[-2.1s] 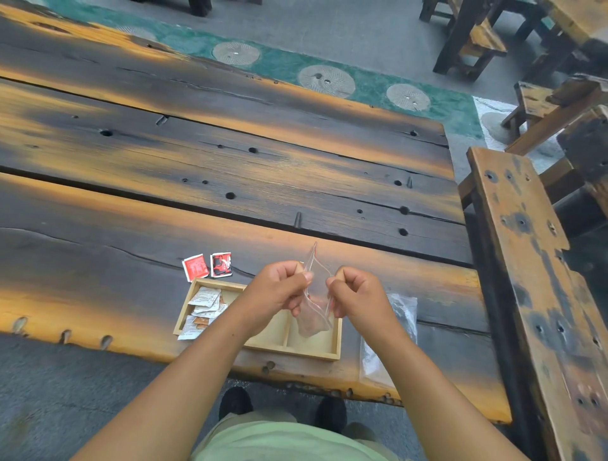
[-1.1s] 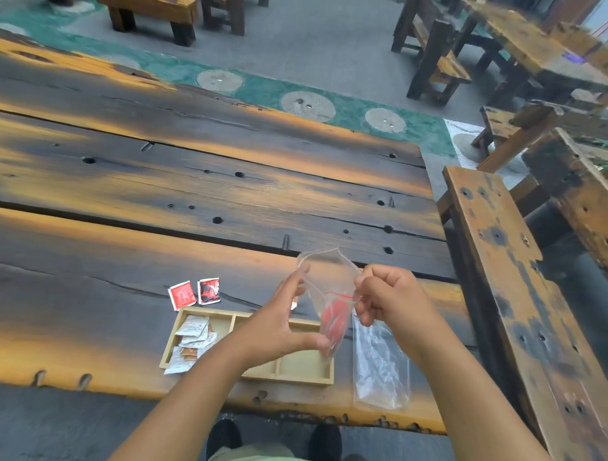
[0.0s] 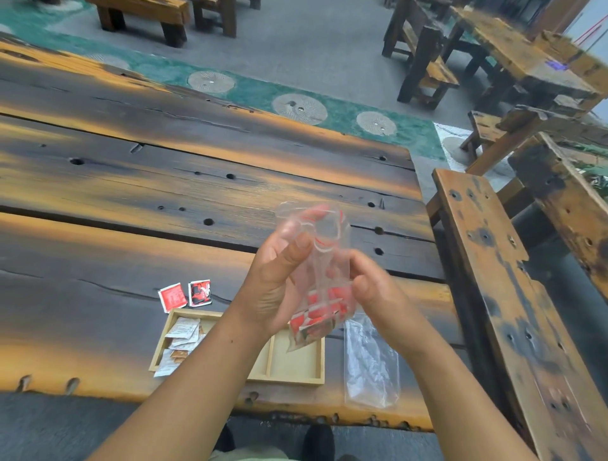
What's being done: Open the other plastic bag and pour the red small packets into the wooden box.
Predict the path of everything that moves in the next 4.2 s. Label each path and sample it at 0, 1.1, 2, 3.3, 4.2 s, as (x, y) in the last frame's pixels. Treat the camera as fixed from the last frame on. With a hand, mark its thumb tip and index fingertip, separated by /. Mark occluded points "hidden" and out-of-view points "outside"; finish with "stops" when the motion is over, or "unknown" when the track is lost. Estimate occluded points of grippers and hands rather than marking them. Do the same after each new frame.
clear plastic zip bag: (316, 271) (297, 362) (296, 368) (306, 369) (375, 358)
bunch of red packets: (320, 316) (294, 399) (294, 382) (297, 341) (297, 341)
left hand: (320, 241)/(331, 218) (284, 327)/(308, 347) (281, 333)/(307, 360) (296, 335)/(306, 333) (357, 327)/(356, 329)
right hand: (344, 276)/(319, 263) (297, 380)/(295, 386) (305, 373)/(294, 383) (317, 395)/(315, 391) (398, 389)/(402, 396)

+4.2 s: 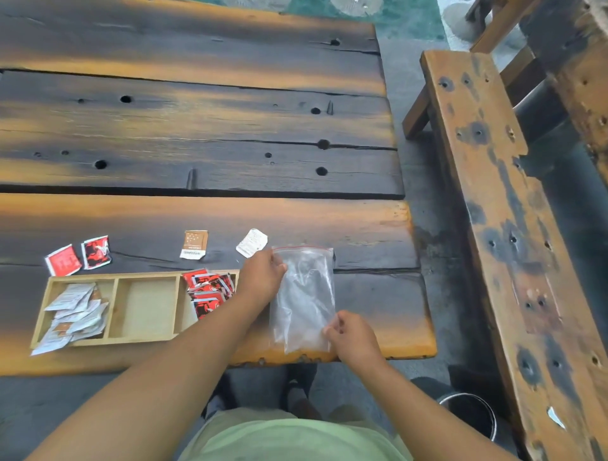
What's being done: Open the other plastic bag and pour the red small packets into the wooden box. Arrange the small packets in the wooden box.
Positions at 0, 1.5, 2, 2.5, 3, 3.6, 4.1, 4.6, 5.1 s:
bunch of red packets: (209, 291) (211, 297) (216, 300) (219, 303) (218, 306) (202, 297) (214, 303) stops
bunch of white packets: (71, 317) (71, 317) (71, 317) (71, 317) (71, 317) (71, 317) (74, 317) (87, 314) (92, 310)
left hand: (282, 267)/(281, 269) (184, 281)/(188, 274) (196, 297)/(199, 272) (202, 305)/(211, 284) (202, 312)/(212, 286) (149, 305)/(164, 288) (51, 319)/(58, 298) (61, 335)/(78, 304) (66, 329)/(77, 301)
right hand: (328, 327)/(331, 335) (213, 295)/(221, 284) (210, 304)/(210, 276) (215, 303)/(219, 291) (215, 303)/(214, 287) (175, 298)/(177, 285) (72, 317)/(82, 299) (80, 328)/(94, 305) (80, 317)/(96, 299)

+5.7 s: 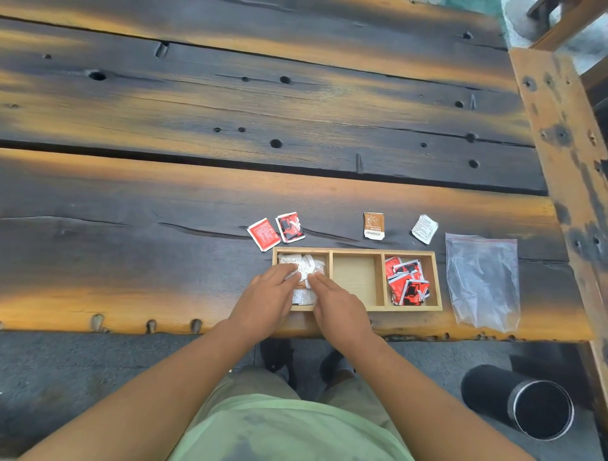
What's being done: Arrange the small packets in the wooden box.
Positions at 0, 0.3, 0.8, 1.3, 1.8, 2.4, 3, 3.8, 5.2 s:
red packet: (264, 234) (264, 234) (268, 233) (264, 237) (300, 228) (407, 276) (416, 292) stops
red and black packet: (290, 226) (290, 226) (290, 226) (290, 226) (290, 226) (290, 226) (290, 226) (290, 226) (309, 219)
left hand: (287, 294)/(297, 277) (290, 273)/(298, 269) (256, 237)/(260, 236) (264, 236)/(257, 218) (303, 228)/(294, 227) (403, 273)/(400, 271) (415, 290)/(414, 269) (355, 248)/(353, 242) (306, 214)/(303, 210)
right hand: (321, 300)/(309, 273) (321, 280)/(314, 277) (284, 235)/(287, 234) (273, 239)/(277, 235) (305, 227)/(309, 224) (415, 273)/(420, 270) (418, 289)/(423, 273) (398, 244)/(400, 247) (313, 214)/(316, 213)

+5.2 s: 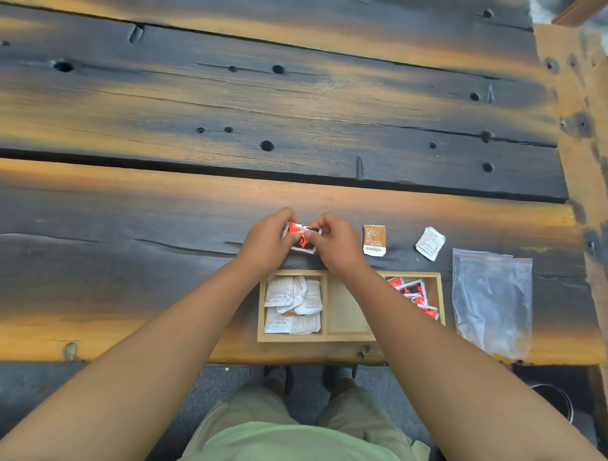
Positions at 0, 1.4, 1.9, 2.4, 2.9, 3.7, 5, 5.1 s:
red and black packet: (302, 238) (412, 291) (413, 293) (408, 287) stops
brown and white packet: (374, 240) (374, 240) (374, 240) (374, 240) (374, 239) (371, 237) (311, 285) (309, 286)
left hand: (299, 232)/(296, 227) (409, 281)/(402, 277) (410, 281)/(401, 284) (391, 272)/(394, 276) (371, 248)/(360, 242) (364, 235)/(361, 234) (306, 275)/(305, 257) (327, 268)/(329, 254)
right hand: (307, 231)/(311, 231) (416, 282)/(434, 275) (420, 278)/(434, 277) (428, 266)/(430, 269) (390, 228)/(384, 221) (375, 234)/(377, 228) (316, 288)/(320, 284) (335, 280)/(339, 276)

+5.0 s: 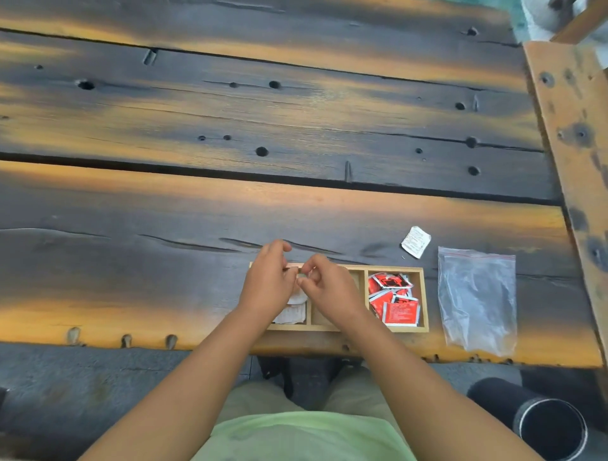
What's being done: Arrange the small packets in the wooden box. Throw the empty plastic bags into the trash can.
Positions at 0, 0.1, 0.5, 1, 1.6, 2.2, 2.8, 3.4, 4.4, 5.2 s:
clear plastic zip bag: (478, 300) (478, 300) (478, 300) (478, 300) (478, 300) (478, 300) (478, 300) (478, 300) (481, 302) (493, 286)
clear plastic zip bag: hidden hidden hidden hidden hidden hidden hidden hidden (481, 304) (493, 288)
brown and white packet: (298, 277) (296, 278) (287, 283) stops
white packet: (415, 241) (415, 241) (415, 241) (417, 243) (397, 234) (293, 278) (284, 309) stops
left hand: (293, 266)/(291, 249) (312, 260)/(314, 247) (388, 241)/(390, 238) (413, 242)/(398, 240) (391, 228)/(382, 227) (288, 273)/(274, 281) (278, 297)/(261, 301) (283, 294)/(264, 300) (473, 297)/(441, 284) (466, 278)/(463, 281)
right hand: (301, 278)/(306, 275) (319, 270)/(323, 267) (416, 236)/(413, 234) (415, 237)/(421, 228) (403, 229)/(406, 229) (300, 275)/(315, 282) (294, 302)/(307, 310) (315, 304)/(320, 311) (506, 298)/(523, 297) (509, 284)/(528, 293)

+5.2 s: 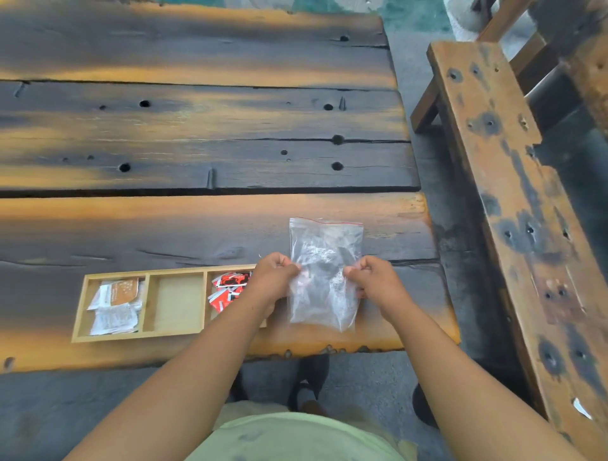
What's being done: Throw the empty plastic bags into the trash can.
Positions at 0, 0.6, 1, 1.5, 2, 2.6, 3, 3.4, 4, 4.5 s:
clear plastic zip bag: (324, 273) (251, 220) (226, 200) (227, 203) (242, 227) (261, 216) (294, 218) (348, 241) (539, 429) outside
clear plastic zip bag: (324, 275) (251, 223) (226, 203) (227, 205) (242, 229) (262, 218) (293, 220) (348, 244) (536, 431) outside
left hand: (299, 268)/(289, 271) (219, 217)/(214, 207) (187, 196)/(188, 202) (182, 193)/(175, 188) (210, 205)/(214, 213) (228, 229)/(218, 164) (262, 220)/(268, 208) (317, 233)/(327, 224) (504, 385)/(518, 391) outside
right hand: (345, 269)/(359, 276) (282, 215)/(277, 221) (264, 198)/(255, 201) (278, 195)/(264, 183) (270, 197)/(270, 207) (301, 229)/(300, 163) (328, 228)/(319, 210) (380, 248)/(376, 239) outside outside

